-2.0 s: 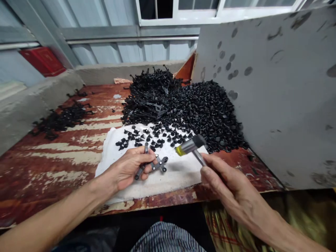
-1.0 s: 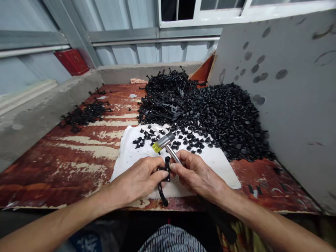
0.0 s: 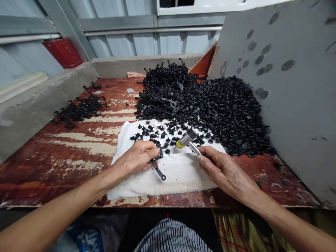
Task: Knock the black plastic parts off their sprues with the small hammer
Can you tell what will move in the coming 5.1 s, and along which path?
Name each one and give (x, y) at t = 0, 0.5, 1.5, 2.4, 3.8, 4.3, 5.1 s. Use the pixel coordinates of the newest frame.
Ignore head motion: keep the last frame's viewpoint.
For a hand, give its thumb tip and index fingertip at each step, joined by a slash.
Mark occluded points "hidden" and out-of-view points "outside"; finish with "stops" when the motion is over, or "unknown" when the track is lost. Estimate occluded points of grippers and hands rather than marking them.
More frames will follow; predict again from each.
black plastic bracket with curved arms: (156, 157) (154, 149) (143, 156) (148, 158) (146, 165) stops
left hand: (161, 150)/(154, 159) (159, 143)/(155, 151) (147, 146)/(144, 155) (154, 152)/(149, 161) (153, 157)/(146, 167) stops
right hand: (197, 156)/(197, 163) (196, 156)/(196, 163) (194, 156)/(194, 160) (198, 153)/(198, 160) (199, 153)/(200, 161) (194, 159)/(189, 157) (194, 159)/(185, 151)

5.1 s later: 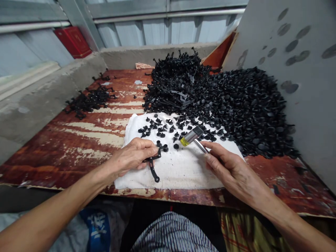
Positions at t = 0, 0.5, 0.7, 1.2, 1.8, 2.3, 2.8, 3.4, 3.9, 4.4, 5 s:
small hammer with yellow tip: (201, 147) (201, 146) (201, 147) (174, 145) (184, 149) (202, 144) (204, 144) (203, 144) (203, 144) (204, 144) (190, 139)
black plastic bracket with curved arms: (153, 158) (153, 158) (153, 158) (153, 158) (155, 159) (158, 146) (160, 145) stops
left hand: (164, 150)/(156, 160) (161, 150)/(156, 158) (161, 150)/(154, 158) (160, 151)/(153, 158) (162, 153)/(156, 159) (164, 141)/(157, 140) (166, 139)/(158, 137) stops
right hand: (206, 156)/(196, 147) (206, 155)/(196, 146) (205, 155)/(196, 145) (198, 163)/(175, 143) (195, 161)/(178, 146) (203, 151)/(196, 149) (205, 149)/(197, 148) (205, 149)/(197, 147) (205, 149)/(196, 147) (204, 149)/(195, 147) (210, 158)/(187, 136)

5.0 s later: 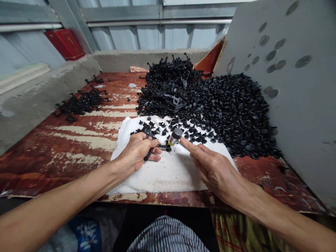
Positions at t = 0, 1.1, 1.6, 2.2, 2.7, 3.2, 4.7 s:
small hammer with yellow tip: (181, 143) (190, 148) stops
black plastic bracket with curved arms: (152, 148) (152, 150) (132, 144) stops
left hand: (160, 141)/(152, 139) (150, 151)/(149, 152) (147, 132)/(136, 137) (143, 135)/(137, 133) stops
right hand: (200, 161)/(178, 140) (203, 159)/(188, 145) (204, 158)/(188, 144) (203, 159)/(188, 138) (204, 158)/(189, 138) (203, 158)/(188, 138) (203, 159)/(187, 141)

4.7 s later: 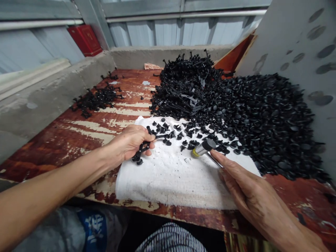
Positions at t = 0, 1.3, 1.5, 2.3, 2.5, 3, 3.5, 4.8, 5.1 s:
small hammer with yellow tip: (213, 158) (181, 132) (172, 139) (220, 153) (229, 154) (249, 148) (240, 130) (286, 164) (234, 164)
black plastic bracket with curved arms: hidden hidden hidden hidden hidden (184, 122) (196, 129) (237, 172) (172, 160)
black plastic bracket with curved arms: hidden hidden hidden hidden hidden (193, 126) (208, 134) (264, 198) (220, 170)
left hand: (154, 138)/(150, 135) (155, 141)/(150, 136) (156, 142)/(150, 135) (168, 109)/(173, 108) (170, 100)/(174, 103) (176, 116)/(176, 119) (196, 118)/(189, 118) (244, 179)/(228, 174) (184, 147)/(179, 152)
right hand: (227, 173)/(209, 151) (193, 150)/(174, 127) (193, 153)/(173, 133) (223, 158)/(212, 150) (232, 157)/(220, 152) (231, 144)/(228, 141) (225, 119)/(225, 124) (253, 161)/(258, 162) (220, 165)/(214, 164)

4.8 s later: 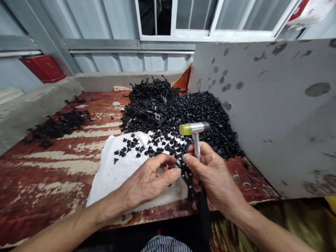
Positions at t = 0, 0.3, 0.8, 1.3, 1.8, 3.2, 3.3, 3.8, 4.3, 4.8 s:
small hammer with yellow tip: (197, 151) (176, 159) (171, 158) (151, 151) (161, 162) (167, 167) (167, 167) (144, 148) (152, 146) (167, 150)
black plastic bracket with curved arms: (177, 164) (136, 168) (118, 162) (113, 159) (117, 166) (119, 166) (119, 167) (120, 167) (121, 167) (134, 160)
black plastic bracket with curved arms: (187, 175) (167, 166) (159, 173) stops
left hand: (181, 167)/(177, 168) (145, 155)/(142, 160) (128, 153)/(124, 160) (124, 150)/(119, 154) (127, 156)/(122, 163) (129, 159)/(125, 163) (129, 159)/(125, 162) (130, 158)/(125, 163) (130, 160)/(125, 163) (139, 161)/(133, 165)
right hand: (181, 154)/(188, 154) (166, 162)/(167, 163) (167, 163)/(167, 166) (157, 161)/(147, 156) (165, 169)/(158, 160) (171, 174)/(162, 163) (171, 175)/(163, 164) (164, 166)/(140, 145) (164, 164)/(145, 143) (171, 158)/(162, 143)

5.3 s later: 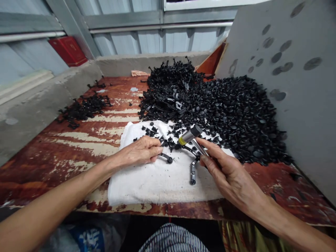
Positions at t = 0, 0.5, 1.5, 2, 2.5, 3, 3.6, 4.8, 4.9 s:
small hammer with yellow tip: (200, 147) (199, 148) (199, 148) (192, 146) (174, 137) (173, 138) (193, 139) (208, 149) (208, 149)
black plastic bracket with curved arms: (160, 151) (161, 151) (161, 151) (161, 150) (160, 150) (160, 150) (168, 144) (159, 150) (159, 150)
left hand: (166, 150)/(155, 158) (166, 151)/(155, 158) (166, 150)/(153, 157) (163, 151)/(151, 154) (165, 150)/(152, 156) (165, 151)/(152, 156) (152, 147)/(150, 142) (165, 139)/(162, 147) (165, 139)/(161, 148)
right hand: (203, 156)/(193, 138) (204, 157)/(193, 139) (205, 157)/(195, 140) (201, 156)/(189, 139) (196, 155)/(175, 134) (195, 153)/(176, 132) (181, 140)/(188, 145) (199, 150)/(204, 161) (199, 150)/(204, 161)

